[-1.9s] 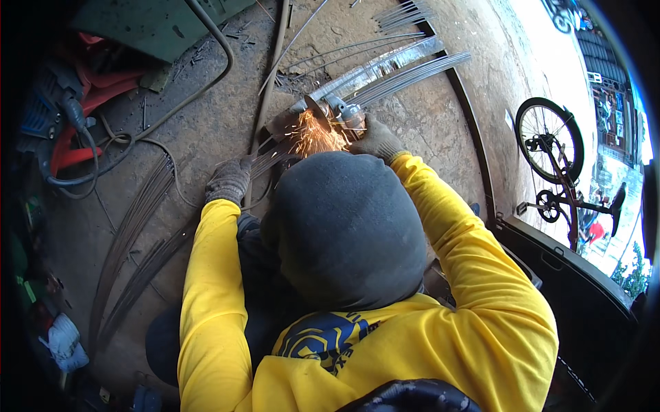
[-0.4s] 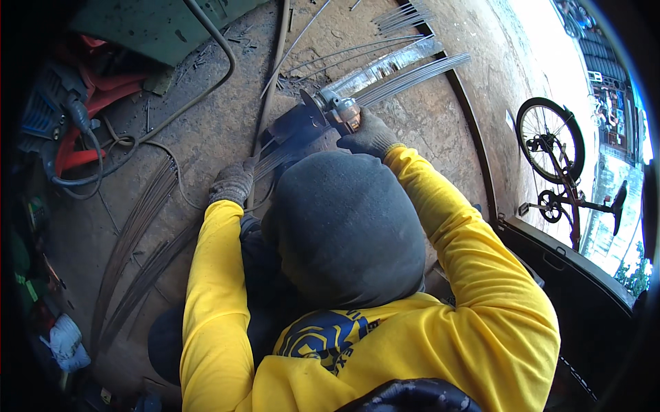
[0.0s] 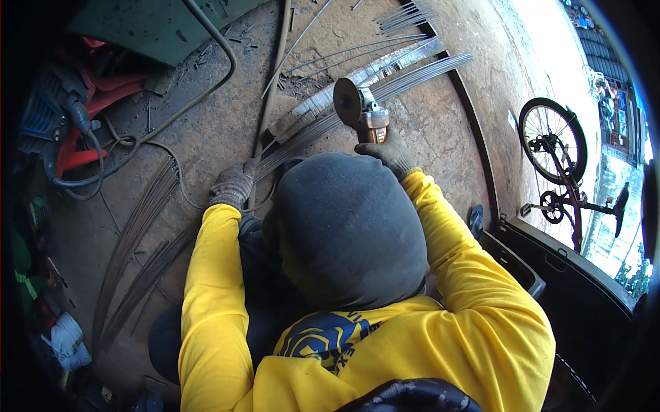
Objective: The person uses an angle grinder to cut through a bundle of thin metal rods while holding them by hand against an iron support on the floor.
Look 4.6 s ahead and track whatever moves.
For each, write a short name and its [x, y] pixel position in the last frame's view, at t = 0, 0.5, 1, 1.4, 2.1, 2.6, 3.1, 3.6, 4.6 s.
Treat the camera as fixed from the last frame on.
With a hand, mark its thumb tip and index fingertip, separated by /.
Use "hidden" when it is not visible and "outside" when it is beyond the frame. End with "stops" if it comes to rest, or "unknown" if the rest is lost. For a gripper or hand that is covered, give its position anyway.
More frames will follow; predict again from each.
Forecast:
orange angle grinder: [369, 116] [385, 123] [384, 123] [386, 122] [384, 127] stops
left hand: [254, 157]/[243, 166] [272, 153]/[259, 163] [268, 151]/[256, 163] [272, 152]/[259, 163] [259, 138]/[245, 150] [260, 160]/[250, 158] [251, 168]/[251, 162] [220, 189]/[219, 182] [255, 153]/[252, 149]
right hand: [358, 148]/[376, 129] [370, 152]/[386, 137] [369, 153]/[385, 133] [371, 153]/[387, 137] stops

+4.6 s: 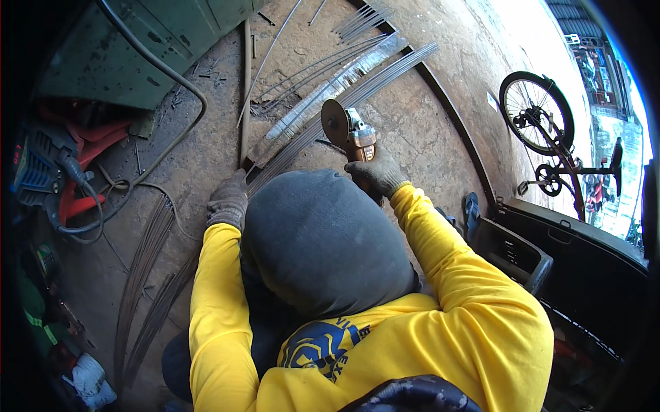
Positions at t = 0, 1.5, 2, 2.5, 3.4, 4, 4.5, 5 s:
orange angle grinder: [358, 138] [357, 139] [357, 140] [356, 140] [340, 133] [331, 134] stops
right hand: [347, 168]/[364, 145] [346, 167]/[363, 145] [346, 168]/[363, 147] [345, 168]/[361, 148] [340, 164]/[350, 140] [333, 163]/[344, 136] stops

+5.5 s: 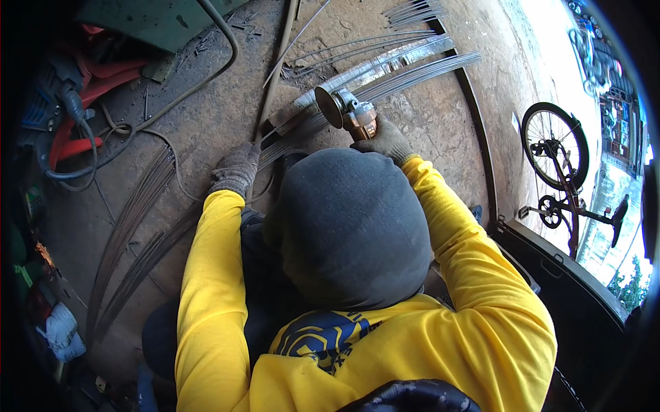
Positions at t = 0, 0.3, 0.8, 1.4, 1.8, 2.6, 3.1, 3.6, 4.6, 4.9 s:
orange angle grinder: [357, 116] [356, 116] [355, 116] [355, 117] [355, 113] [354, 112] [351, 110] [351, 111] [365, 102] [383, 113]
right hand: [355, 147]/[369, 119] [355, 146]/[368, 118] [354, 145]/[367, 119] [355, 144]/[366, 119] [355, 142]/[368, 114] [352, 145]/[367, 113] [349, 140]/[364, 110] [349, 139]/[365, 111] [353, 132]/[370, 112] [369, 142]/[384, 123]

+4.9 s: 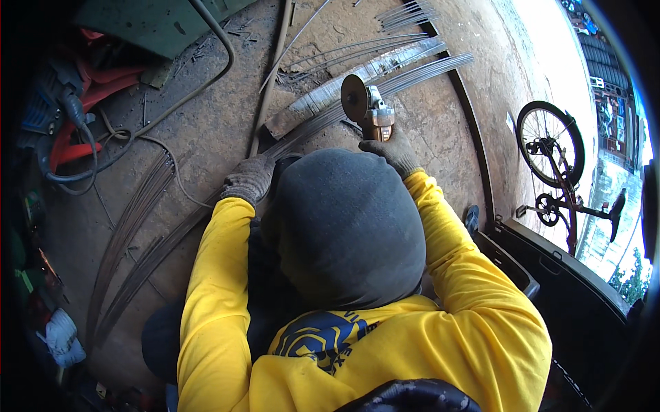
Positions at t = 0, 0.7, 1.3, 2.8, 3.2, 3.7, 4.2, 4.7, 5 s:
orange angle grinder: [376, 115] [386, 123] [382, 125] [387, 124] [391, 113] [388, 128] [385, 130] stops
bundle of thin metal rods: [274, 151] [277, 150] [269, 155] [265, 155] [246, 172] [273, 151] [276, 149] [274, 150] [268, 151]
left hand: [272, 157]/[263, 163] [266, 141]/[257, 143] [242, 172]/[239, 167] [255, 151]/[254, 147] [235, 167]/[236, 163] [253, 141]/[253, 139] [257, 135]/[256, 134] [249, 149]/[242, 144] [221, 171]/[217, 170]
right hand: [363, 144]/[377, 126] [370, 152]/[388, 136] [367, 152]/[385, 138] [370, 152]/[380, 140] [381, 151]/[392, 139] [372, 155]/[388, 142] [370, 156]/[386, 146] [370, 157]/[387, 145] [365, 156]/[383, 140]

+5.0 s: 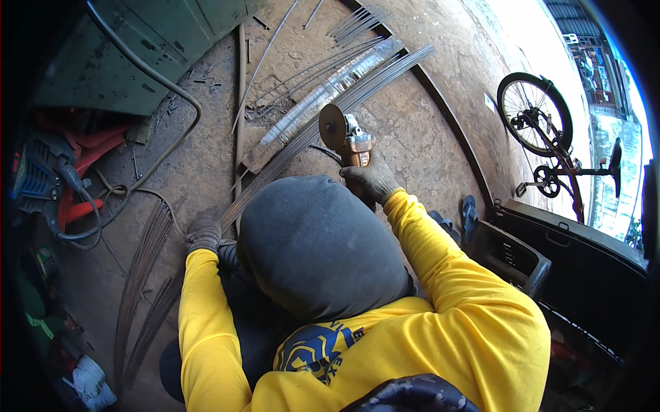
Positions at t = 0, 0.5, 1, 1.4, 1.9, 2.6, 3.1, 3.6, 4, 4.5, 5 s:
orange angle grinder: [354, 144] [356, 147] [356, 148] [355, 147] [354, 145] [353, 147] [354, 147] [350, 145] [331, 141] [327, 139] [325, 138]
left hand: [217, 209]/[213, 209] [243, 181]/[242, 172] [246, 185]/[247, 171] [245, 185]/[246, 172] [243, 185]/[242, 172] [243, 183]/[242, 174] [246, 183]/[244, 177] [244, 178]/[244, 177] stops
right hand: [341, 172]/[359, 153] [342, 175]/[361, 155] [344, 174]/[360, 156] [343, 176]/[359, 157] [342, 173]/[360, 153] [340, 175]/[357, 154] [341, 176]/[359, 154] [342, 174]/[358, 152] [333, 171]/[343, 144] [329, 168]/[339, 141] [328, 168]/[340, 141]

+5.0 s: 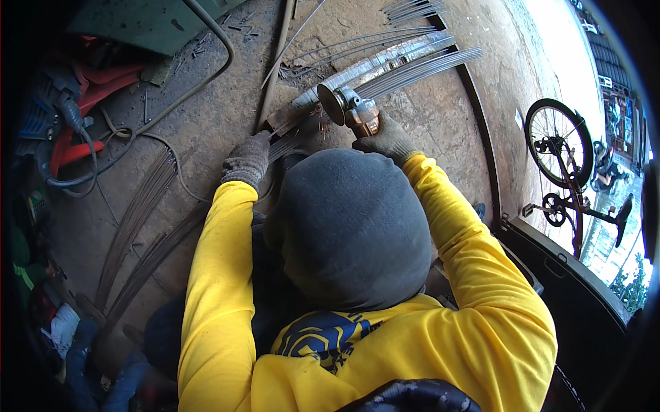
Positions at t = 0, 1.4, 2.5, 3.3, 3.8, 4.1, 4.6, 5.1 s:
right hand: [357, 145]/[372, 120] [356, 145]/[370, 119] [355, 146]/[370, 116] [349, 139]/[364, 108] [354, 147]/[367, 117] [351, 142]/[364, 114] [355, 148]/[371, 118] [350, 143]/[366, 113]

